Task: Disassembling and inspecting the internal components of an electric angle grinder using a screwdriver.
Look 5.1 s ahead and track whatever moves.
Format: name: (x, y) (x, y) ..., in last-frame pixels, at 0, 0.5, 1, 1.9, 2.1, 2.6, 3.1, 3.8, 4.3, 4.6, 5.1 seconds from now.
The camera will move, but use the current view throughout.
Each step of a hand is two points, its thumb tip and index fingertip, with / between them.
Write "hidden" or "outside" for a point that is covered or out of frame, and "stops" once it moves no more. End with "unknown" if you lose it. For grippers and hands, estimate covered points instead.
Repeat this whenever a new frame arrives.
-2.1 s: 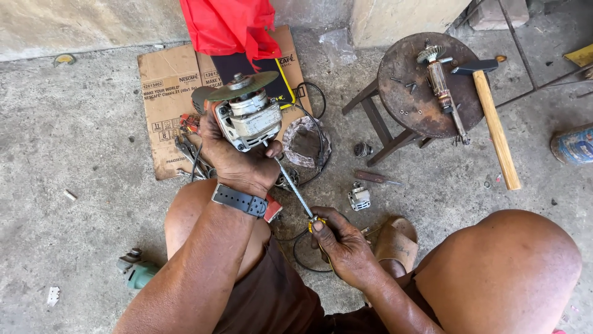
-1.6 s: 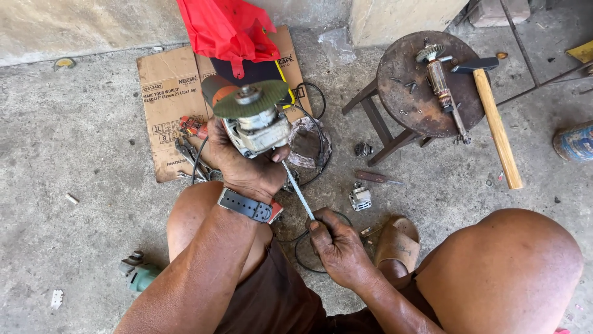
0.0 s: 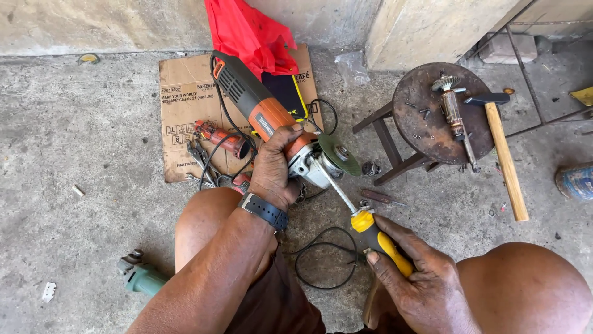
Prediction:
orange and black angle grinder: (275, 122) (279, 121) (280, 122) (277, 119) (273, 125) (271, 124) (258, 124) stops
yellow and black screwdriver: (365, 225) (366, 223) (366, 220) (361, 220) (362, 212) (368, 194) (361, 183) (362, 177) stops
left hand: (294, 130)/(295, 128) (298, 132)/(298, 130) (301, 133)/(299, 130) (296, 131)/(289, 127) (294, 131)/(287, 130) (289, 127)/(282, 126) (277, 124)/(270, 123) (277, 123)/(267, 127) stops
right hand: (373, 264)/(379, 222) (376, 261)/(379, 222) (376, 256)/(383, 218) (372, 255)/(375, 218) (378, 244)/(375, 210) (393, 224)/(390, 205) (383, 206)/(383, 196) (382, 203)/(392, 181) (381, 198)/(397, 184) (385, 202)/(396, 183) (385, 200)/(401, 181)

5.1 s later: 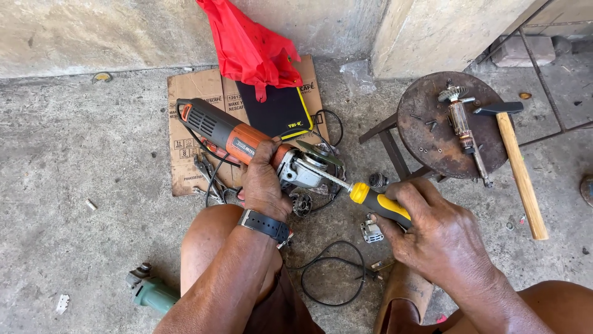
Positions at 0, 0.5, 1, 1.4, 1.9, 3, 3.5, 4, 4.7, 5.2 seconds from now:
orange and black angle grinder: (252, 145) (256, 144) (256, 145) (256, 145) (256, 145) (260, 145) (261, 143) stops
yellow and black screwdriver: (361, 193) (367, 193) (368, 192) (369, 192) (372, 190) (376, 188) (375, 191) (382, 208) (379, 206) (375, 207)
left hand: (272, 143)/(263, 144) (275, 143)/(264, 146) (276, 143)/(266, 145) (277, 142)/(266, 145) (276, 142)/(268, 144) (280, 142)/(270, 146) (282, 141)/(274, 145) (282, 141)/(274, 143) (286, 142)/(278, 140) (283, 141)/(278, 140)
right hand: (384, 220)/(399, 200) (382, 216)/(400, 197) (392, 210)/(403, 200) (389, 209)/(408, 203) (393, 213)/(403, 194) (393, 208)/(403, 189) (380, 216)/(390, 186) (398, 236)/(393, 203) (394, 233)/(393, 208) (397, 238)/(387, 198)

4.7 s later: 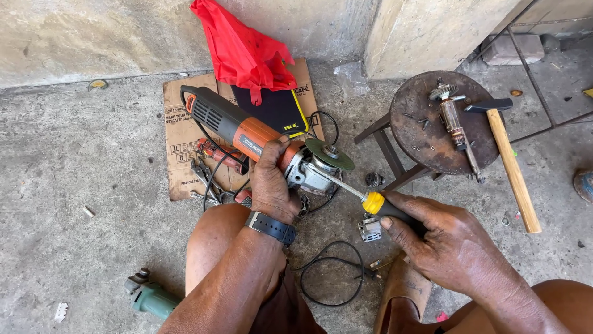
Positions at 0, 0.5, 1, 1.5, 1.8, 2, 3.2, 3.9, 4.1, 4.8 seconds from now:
orange and black angle grinder: (259, 141) (259, 142) (260, 143) (263, 146) (264, 146) (266, 148) (268, 151) (247, 172) (213, 200) (199, 217)
yellow and black screwdriver: (374, 203) (371, 204) (370, 207) (374, 200) (374, 199) (373, 201) (375, 198) (354, 226) (357, 224) (368, 218)
left hand: (281, 143)/(273, 142) (278, 143)/(273, 142) (277, 145)/(274, 143) (284, 148)/(274, 147) (286, 149)/(273, 148) (285, 151)/(275, 149) (287, 150)/(277, 151) (260, 178)/(260, 179) (230, 213)/(229, 219) (219, 232)/(218, 235)
right hand: (390, 229)/(387, 204) (393, 234)/(381, 195) (398, 227)/(383, 205) (394, 227)/(395, 200) (399, 213)/(407, 204) (393, 227)/(400, 203) (395, 222)/(396, 203) (377, 230)/(379, 221) unknown

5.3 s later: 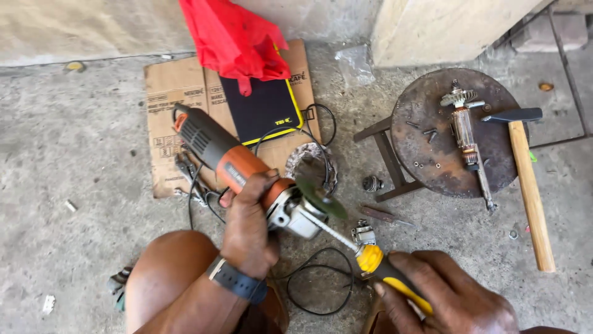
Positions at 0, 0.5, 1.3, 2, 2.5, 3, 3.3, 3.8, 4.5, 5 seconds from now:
orange and black angle grinder: (246, 173) (230, 190) (265, 180) (263, 179) (269, 176) (268, 172) (266, 172) (269, 170) (239, 176) (250, 175)
yellow and black screwdriver: (371, 260) (381, 280) (325, 250) (323, 237) stops
left hand: (272, 176)/(270, 175) (255, 194)/(249, 191) (288, 184)/(288, 176) (292, 181)/(276, 177) (303, 172)/(278, 173) (299, 170)/(275, 170) (299, 169)/(273, 170) (301, 168)/(274, 166) (262, 169)/(263, 164) (263, 169)/(263, 170)
right hand: (390, 289)/(397, 259) (398, 322)/(402, 288) (338, 265)/(338, 252) (329, 222)/(334, 222) (335, 212)/(335, 207) (332, 207)/(332, 206) (334, 208)/(335, 208) (336, 208)/(335, 205) (517, 175)/(519, 171) (493, 179)/(492, 176)

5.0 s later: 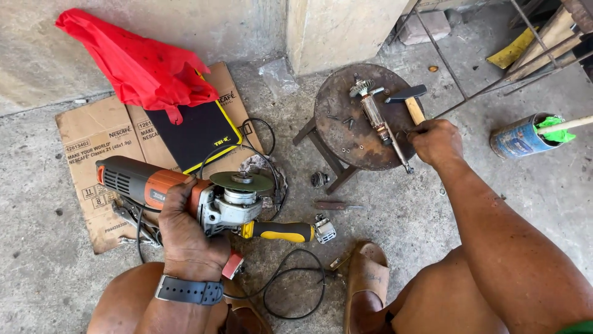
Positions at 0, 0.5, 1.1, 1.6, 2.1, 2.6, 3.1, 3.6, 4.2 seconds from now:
orange and black angle grinder: (174, 192) (179, 189) (180, 190) (183, 186) (208, 180) (180, 179) (177, 177) (178, 176) (179, 168)
yellow and black screwdriver: (261, 230) (261, 230) (261, 230) (261, 230) (280, 227) (314, 287) (287, 274) (285, 277) (286, 282)
left hand: (187, 182)/(188, 183) (190, 182)/(192, 183) (193, 183)/(193, 183) (194, 179)/(196, 182) (221, 163)/(230, 168) (183, 166)/(208, 161) (184, 167)/(207, 164) (188, 167)/(209, 163) (194, 173)/(210, 163)
right hand: (415, 137)/(415, 135) (412, 138)/(405, 132) (418, 127)/(416, 122) (422, 127)/(424, 124) (313, 239)/(305, 217) (356, 321)/(349, 286) (321, 310)/(323, 276) (320, 313)/(324, 278) (337, 302)/(315, 282)

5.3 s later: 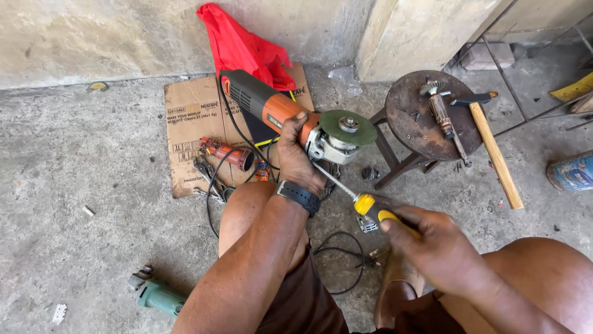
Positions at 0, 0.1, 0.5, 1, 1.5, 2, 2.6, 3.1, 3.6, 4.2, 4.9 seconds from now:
orange and black angle grinder: (285, 116) (282, 118) (278, 118) (273, 119) (269, 122) (268, 124) (268, 123) (269, 127) (271, 125) (269, 127) (277, 130)
yellow and black screwdriver: (366, 205) (367, 199) (365, 195) (364, 186) (363, 176) (361, 171) (359, 163) (362, 164) (366, 160) (368, 151) (340, 143)
left hand: (298, 118)/(309, 116) (296, 118)/(306, 115) (290, 116)/(296, 114) (280, 115)/(290, 113) (274, 115)/(284, 113) (272, 116)/(283, 110) (271, 115)/(282, 110) (270, 115)/(284, 110) (273, 114)/(286, 109) (272, 117)/(283, 112) (287, 112)/(297, 114)
right hand: (389, 225)/(379, 216) (389, 223)/(389, 191) (386, 229)/(380, 202) (394, 215)/(384, 201) (403, 196)/(413, 182) (392, 187)/(412, 169) (399, 173)/(413, 158) (403, 169)/(406, 156) (388, 168)/(414, 155) (403, 144)/(402, 142) (319, 152)/(330, 158)

